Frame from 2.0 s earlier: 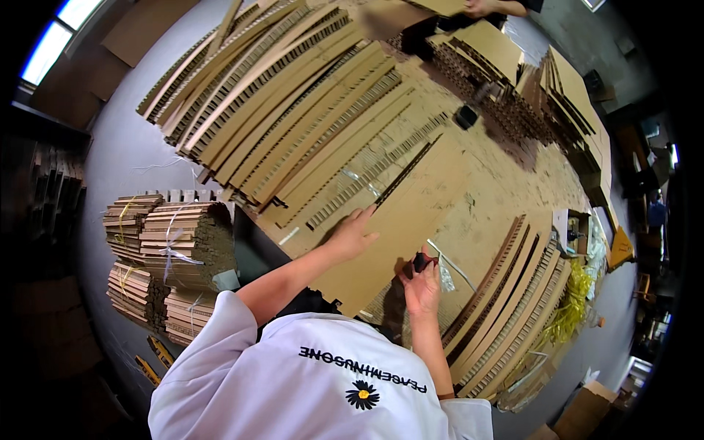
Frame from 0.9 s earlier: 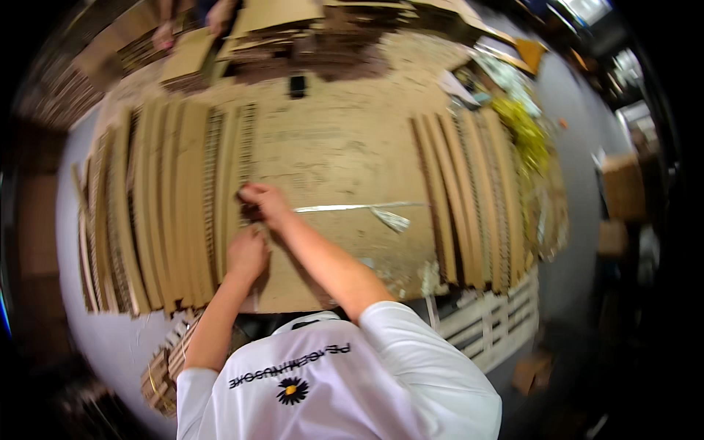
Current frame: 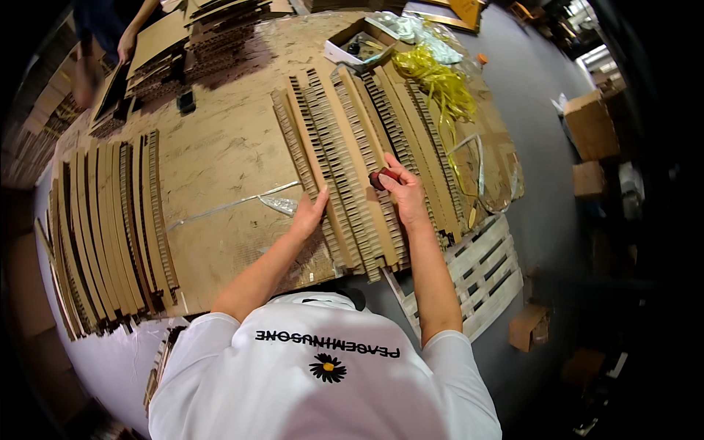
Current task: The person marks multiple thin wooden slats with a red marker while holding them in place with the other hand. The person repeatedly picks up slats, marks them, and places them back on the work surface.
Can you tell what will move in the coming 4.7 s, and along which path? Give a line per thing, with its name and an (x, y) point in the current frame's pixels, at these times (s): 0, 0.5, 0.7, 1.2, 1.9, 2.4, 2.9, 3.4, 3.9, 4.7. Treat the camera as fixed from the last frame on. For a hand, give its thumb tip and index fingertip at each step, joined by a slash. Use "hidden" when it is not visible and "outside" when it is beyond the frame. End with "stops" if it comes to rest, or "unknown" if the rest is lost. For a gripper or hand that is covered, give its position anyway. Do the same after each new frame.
red-handled stamp marker: (381, 178) (317, 198) (286, 199) (301, 180) (297, 180) (261, 202) (268, 193) (282, 181) (296, 191) (295, 193)
honeycomb cardboard slat: hidden hidden hidden hidden hidden hidden (215, 239) (197, 231) (188, 234) (185, 231)
left hand: (325, 191)/(313, 187) (266, 207)/(252, 202) (239, 203)/(234, 201) (238, 209)/(212, 199) (241, 206)/(233, 196) (230, 221)/(215, 212) (264, 224)/(251, 218) (218, 231)/(208, 226) (277, 225)/(266, 216) (192, 249)/(184, 238)
right hand: (383, 176)/(385, 159) (315, 192)/(315, 188) (287, 194)/(285, 187) (304, 176)/(305, 174) (299, 174)/(299, 169) (263, 195)/(261, 194) (267, 185)/(269, 183) (287, 173)/(286, 173) (298, 181)/(297, 181) (297, 185)/(297, 185)

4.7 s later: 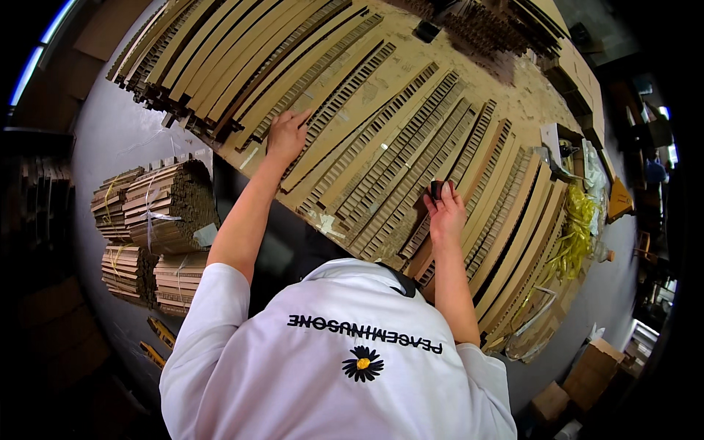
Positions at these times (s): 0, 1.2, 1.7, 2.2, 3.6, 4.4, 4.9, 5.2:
left hand: (306, 127)/(310, 112) (351, 172)/(355, 162) (359, 157)/(357, 147) (361, 151)/(360, 141) (387, 192)/(377, 180) (394, 202)/(387, 188) (398, 211)/(388, 198) (388, 206)/(389, 197)
right hand: (448, 186)/(444, 186) (441, 186)/(439, 188) (443, 187)/(439, 187) (442, 183)/(440, 185) (442, 185)/(437, 186) (444, 182)/(441, 184) (444, 182)/(441, 184) (434, 174)/(436, 183)

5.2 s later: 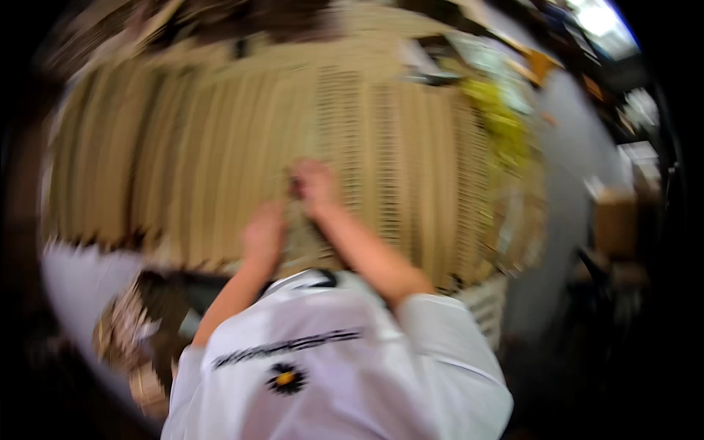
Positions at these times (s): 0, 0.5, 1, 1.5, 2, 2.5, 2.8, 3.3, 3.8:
red-handled stamp marker: (296, 185) (264, 164) (271, 176) (252, 51) (237, 54) (210, 58) (193, 139) (195, 145) (197, 110)
honeycomb cardboard slat: (184, 177) (189, 171) (196, 165) (194, 174) stops
honeycomb cardboard slat: (231, 173) (229, 175) (227, 177) (216, 178) stops
left hand: (281, 222)/(277, 214) (184, 166)/(181, 169) (202, 172)/(191, 164) (208, 203)/(184, 194) (207, 206)/(184, 196) (205, 194)/(183, 187) (202, 194)/(184, 187) (205, 195)/(184, 186) (194, 193)/(185, 189)
right hand: (294, 170)/(300, 177) (267, 159)/(267, 163) (272, 166)/(274, 168) (249, 49)/(256, 47) (236, 55)/(239, 48) (210, 54)/(210, 53) (196, 141)/(191, 137) (197, 147)/(193, 141) (197, 107)/(194, 104)

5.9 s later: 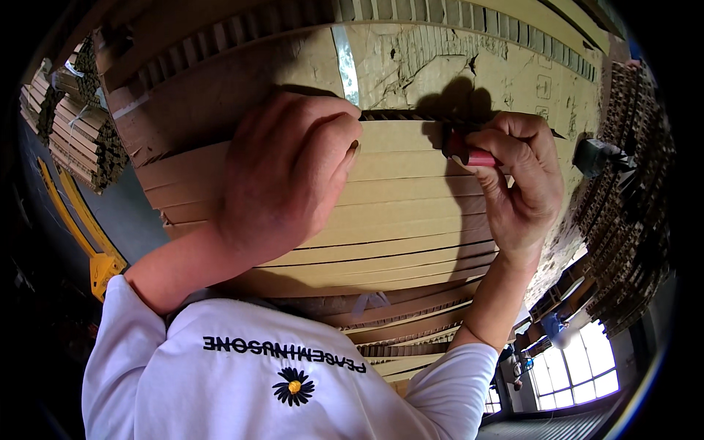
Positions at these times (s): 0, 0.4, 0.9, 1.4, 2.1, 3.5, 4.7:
red-handled stamp marker: (468, 150) (465, 149) (465, 149) (575, 162) (485, 179) (480, 172) (479, 195)
honeycomb cardboard slat: (368, 136) (367, 136) (371, 136) (378, 134) (392, 58) hidden hidden
honeycomb cardboard slat: (368, 165) (368, 165) (368, 165) (368, 165) (368, 165) (393, 160) hidden
honeycomb cardboard slat: (370, 191) (370, 191) (370, 191) (370, 191) (370, 191) (370, 191) (392, 184)
left hand: (338, 148)/(351, 128) (336, 147)/(351, 128) (340, 149)/(354, 130) (339, 140)/(353, 115) (379, 53)/(387, 45) (373, 148)/(365, 146) (373, 177)/(371, 169)
right hand: (461, 159)/(477, 135) (464, 159)/(475, 135) (461, 159)/(474, 135) (573, 174)/(587, 155) (480, 191)/(494, 169) (484, 175)/(488, 162) (474, 200)/(487, 186)

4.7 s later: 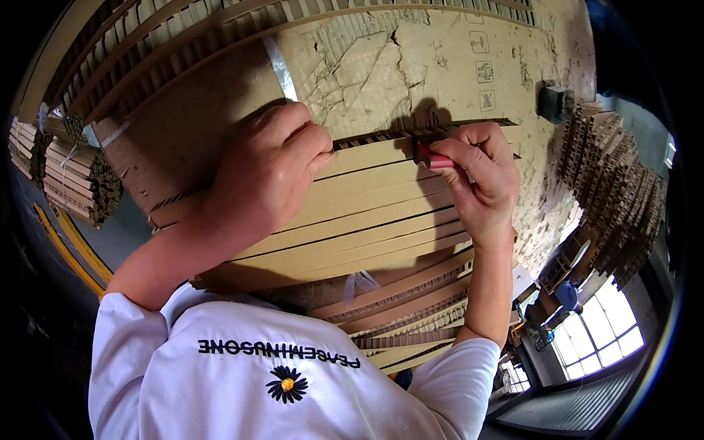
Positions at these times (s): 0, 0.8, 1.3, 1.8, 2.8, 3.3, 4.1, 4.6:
red-handled stamp marker: (432, 156) (428, 155) (506, 152) (434, 178) (432, 173) (437, 172) (433, 194) (437, 192)
honeycomb cardboard slat: (345, 185) (346, 158) (347, 156) hidden hidden hidden hidden hidden
honeycomb cardboard slat: (350, 206) (350, 206) (350, 206) (346, 179) (320, 86) (320, 86) (320, 86) hidden
honeycomb cardboard slat: (353, 224) (353, 224) (353, 224) (353, 224) (348, 178) (350, 176) (213, 77) hidden
honeycomb cardboard slat: (356, 240) (356, 240) (356, 240) (356, 240) (356, 240) (356, 240) (360, 196) (295, 118)
honeycomb cardboard slat: (359, 251) (359, 251) (359, 251) (359, 251) (359, 251) (359, 251) (359, 251) (361, 196)
left hand: (323, 157)/(319, 150) (324, 158)/(316, 158) (322, 156)/(314, 155) (319, 181)/(322, 171) (326, 178)/(322, 173) (331, 172)/(326, 173) (337, 200)/(339, 187) (343, 197)/(343, 189)
right hand: (429, 162)/(437, 145) (437, 159)/(436, 146) (496, 165)/(503, 149) (435, 182)/(439, 169) (443, 178)/(440, 164) (449, 178)/(445, 165) (440, 199)/(440, 188) (445, 196)/(442, 185)

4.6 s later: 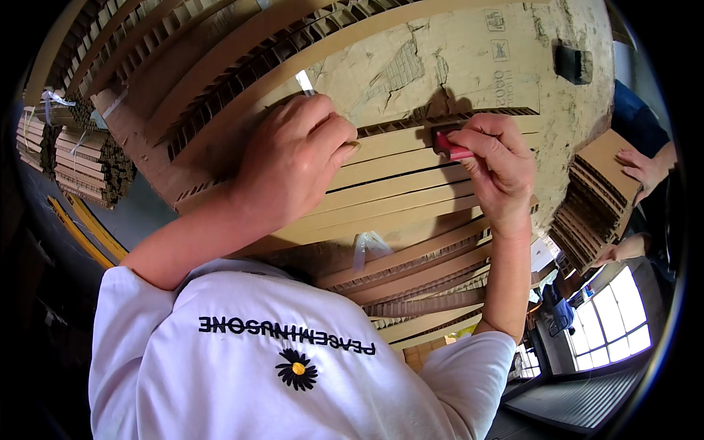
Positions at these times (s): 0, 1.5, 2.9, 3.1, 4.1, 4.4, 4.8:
red-handled stamp marker: (451, 145) (446, 167) (493, 156) (453, 188) (441, 182) (443, 183) (495, 194)
honeycomb cardboard slat: (365, 145) (302, 60) hidden hidden hidden hidden hidden
honeycomb cardboard slat: (370, 170) (370, 170) (387, 154) hidden hidden hidden hidden
honeycomb cardboard slat: (374, 192) (374, 192) (374, 192) (374, 192) (375, 184) (375, 183) (395, 158)
left hand: (347, 148)/(346, 140) (339, 156)/(339, 146) (348, 150)/(349, 150) outside (352, 188)/(351, 183) (352, 183)/(351, 180) (327, 152)/(333, 146)
right hand: (459, 151)/(455, 136) (443, 172)/(450, 160) (482, 162)/(496, 153) (453, 194)/(461, 182) (443, 186)/(448, 175) (445, 186)/(449, 175) (492, 201)/(502, 188)

